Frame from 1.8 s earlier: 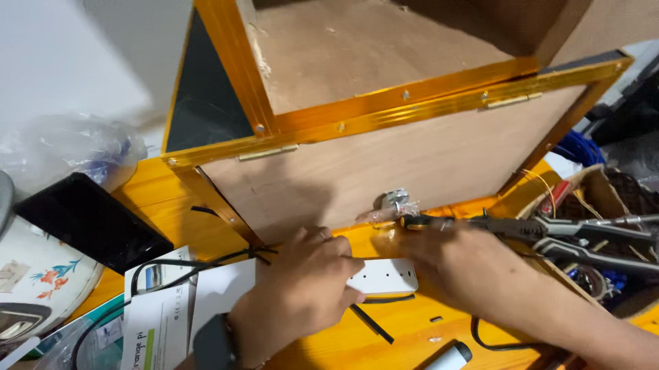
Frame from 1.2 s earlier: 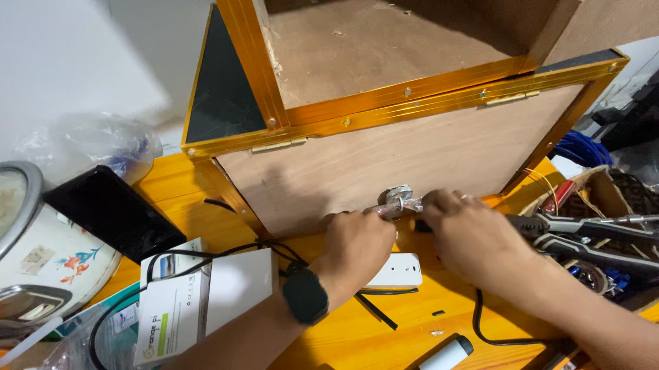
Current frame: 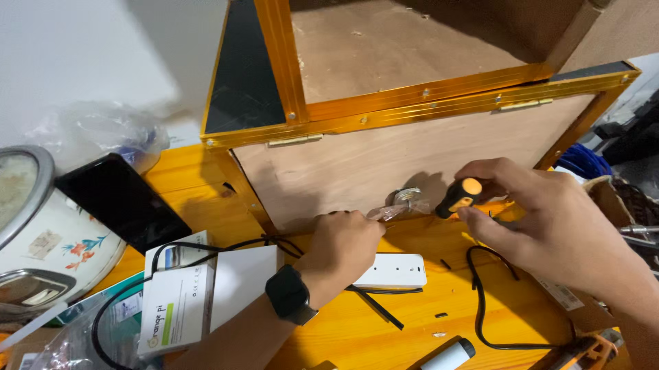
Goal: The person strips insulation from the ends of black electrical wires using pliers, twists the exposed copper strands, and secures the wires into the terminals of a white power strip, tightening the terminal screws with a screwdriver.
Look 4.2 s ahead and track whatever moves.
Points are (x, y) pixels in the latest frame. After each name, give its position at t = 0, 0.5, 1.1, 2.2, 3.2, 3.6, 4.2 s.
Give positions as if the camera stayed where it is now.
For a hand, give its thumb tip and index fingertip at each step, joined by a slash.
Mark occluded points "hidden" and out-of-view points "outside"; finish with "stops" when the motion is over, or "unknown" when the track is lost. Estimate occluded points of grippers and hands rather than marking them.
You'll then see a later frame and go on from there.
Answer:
black and orange screwdriver: (453, 200) (410, 227) (446, 208) (432, 218) stops
white power strip: (388, 271) (387, 269) (387, 272) (404, 270) (403, 270) (406, 271) (410, 271)
left hand: (364, 240)/(367, 241) (364, 276)/(362, 249) (376, 245)/(372, 222) (403, 275)/(403, 265) (403, 282)/(404, 269) (404, 273)/(408, 267) (407, 270)/(410, 262)
right hand: (463, 217)/(471, 178) (437, 246)/(421, 209) (479, 223)/(471, 183) (444, 235)/(434, 180) (440, 235)/(429, 183) (433, 239)/(433, 190) (430, 241)/(435, 192)

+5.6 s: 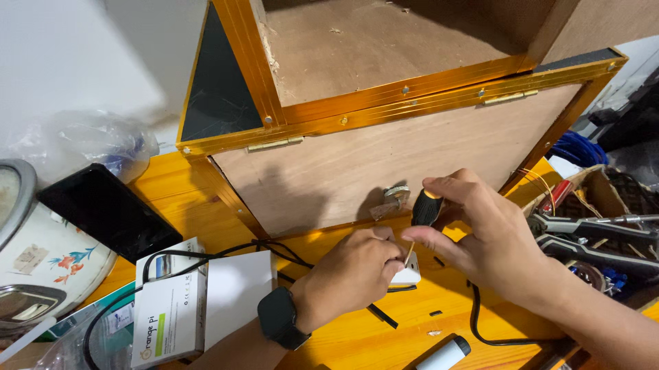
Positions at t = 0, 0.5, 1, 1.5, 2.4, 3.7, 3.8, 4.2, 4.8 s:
black and orange screwdriver: (423, 216) (420, 229) (432, 225) (432, 233) (428, 228) (428, 221) (429, 220) (419, 216) (422, 223)
left hand: (400, 264)/(397, 268) (402, 267)/(404, 264) (392, 275)/(404, 259) (395, 269)/(407, 257) (415, 265)/(416, 261) (416, 258)/(412, 254) (413, 260)/(407, 256) (415, 257)/(411, 252) (396, 284)/(401, 259)
right hand: (409, 238)/(432, 183) (428, 241)/(432, 210) (421, 243)/(435, 204) (433, 254)/(455, 221) (442, 248)/(445, 218) (437, 229)/(434, 204) (426, 232)/(443, 201) (425, 223)/(436, 198) (428, 230)/(436, 207)

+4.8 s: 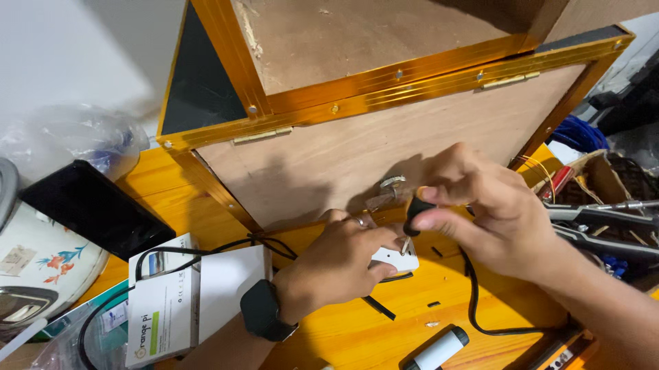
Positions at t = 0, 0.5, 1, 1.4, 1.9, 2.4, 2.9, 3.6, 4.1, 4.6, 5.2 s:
black and orange screwdriver: (416, 216) (419, 210) (411, 220) (413, 215) (427, 216) (421, 213) (416, 217) (413, 216) (409, 224) (417, 225) (431, 218)
white power strip: (392, 260) (392, 261) (392, 260) (391, 260) (390, 261) (386, 260) (384, 259) (381, 261) (377, 260) (381, 263) (385, 261)
left hand: (392, 277)/(396, 252) (393, 275)/(411, 232) (392, 277)/(396, 249) (392, 278)/(402, 231) (392, 280)/(396, 214) (393, 276)/(376, 236) (392, 276)/(365, 227) (392, 277)/(370, 223) (350, 236)/(361, 227) (357, 233)/(356, 233) (364, 228)/(365, 216)
right hand: (422, 223)/(430, 199) (434, 211)/(442, 196) (434, 222)/(430, 212) (435, 216)/(436, 207) (435, 222)/(442, 197) (449, 220)/(455, 202) (437, 222)/(436, 204) (442, 222)/(451, 204) (426, 227)/(428, 220) (430, 230)/(447, 214) (430, 231)/(448, 195)

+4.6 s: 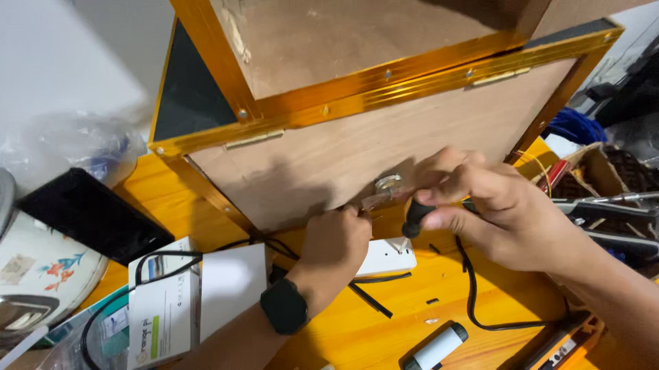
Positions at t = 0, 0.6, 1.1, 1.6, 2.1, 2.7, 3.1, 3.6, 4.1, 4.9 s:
black and orange screwdriver: (415, 220) (429, 212) (415, 211) (407, 220) (405, 216) (419, 213) (465, 148) (461, 147) (440, 167) (417, 186)
small metal screw: hidden hidden hidden hidden hidden hidden hidden (389, 223) (387, 225) (362, 232)
left hand: (356, 228)/(356, 228) (363, 224)/(364, 212) (359, 224)/(358, 207) (368, 244)/(368, 227) (366, 244)/(368, 229) (365, 243)/(368, 219) (386, 225)/(380, 221) (387, 227)/(385, 221) (386, 226)/(390, 223) (361, 227)/(360, 223)
right hand: (428, 225)/(446, 208) (429, 226)/(446, 189) (444, 222)/(439, 200) (432, 227)/(436, 216) (405, 234)/(414, 203) (419, 236)/(434, 191) (468, 158)/(494, 94) (475, 154)/(507, 86) (445, 179)/(462, 117) (453, 169)/(447, 150)

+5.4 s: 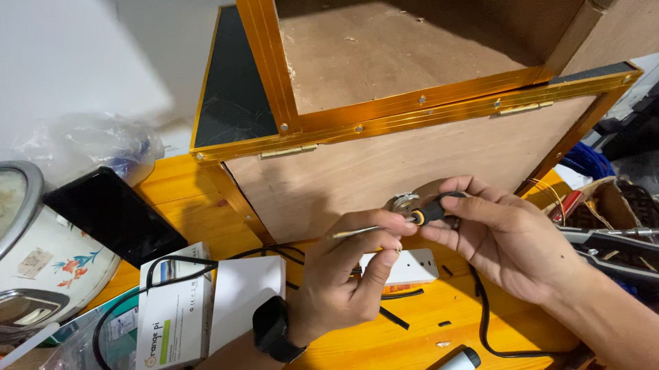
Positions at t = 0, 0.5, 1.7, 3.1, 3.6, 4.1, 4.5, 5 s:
black and orange screwdriver: (422, 214) (412, 228) (499, 185) (419, 223) (408, 230) (391, 229) (386, 220) (393, 228)
small metal screw: (397, 250) (407, 255) (397, 242) (371, 268) (370, 268) hidden hidden hidden
left hand: (393, 247)/(395, 245) (404, 252)/(403, 251) (393, 248)/(388, 240) (354, 216)/(358, 215) (359, 219)/(360, 217) (369, 251)/(373, 255) (372, 265)/(375, 266) (371, 265)/(379, 258)
right hand: (457, 197)/(443, 190) (437, 207)/(409, 217) (516, 190)/(535, 121) (424, 235)/(418, 181) (412, 245)/(403, 192) (391, 251)/(377, 195) (385, 240)/(389, 190) (382, 250)/(399, 213)

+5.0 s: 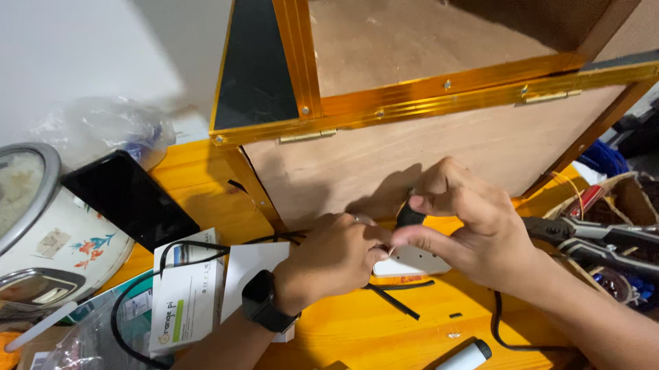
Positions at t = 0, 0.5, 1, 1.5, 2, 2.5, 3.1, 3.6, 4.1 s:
black and orange screwdriver: (409, 216) (395, 223) (396, 224) (400, 222) (413, 222) (405, 218) (399, 226) (392, 229) (398, 223)
left hand: (383, 253)/(391, 247) (401, 259)/(390, 247) (399, 253)/(393, 235) (404, 251)/(388, 204) (403, 245)/(388, 199) (402, 258)/(388, 201) (406, 263)/(386, 190) (396, 276)/(393, 237) (401, 278)/(394, 236)
right hand: (397, 238)/(415, 201) (422, 230)/(415, 219) (407, 231)/(408, 214) (401, 240)/(403, 208) (395, 244)/(397, 208) (395, 238)/(410, 203) (400, 242)/(411, 224) (399, 247)/(407, 228) (402, 239)/(418, 219)

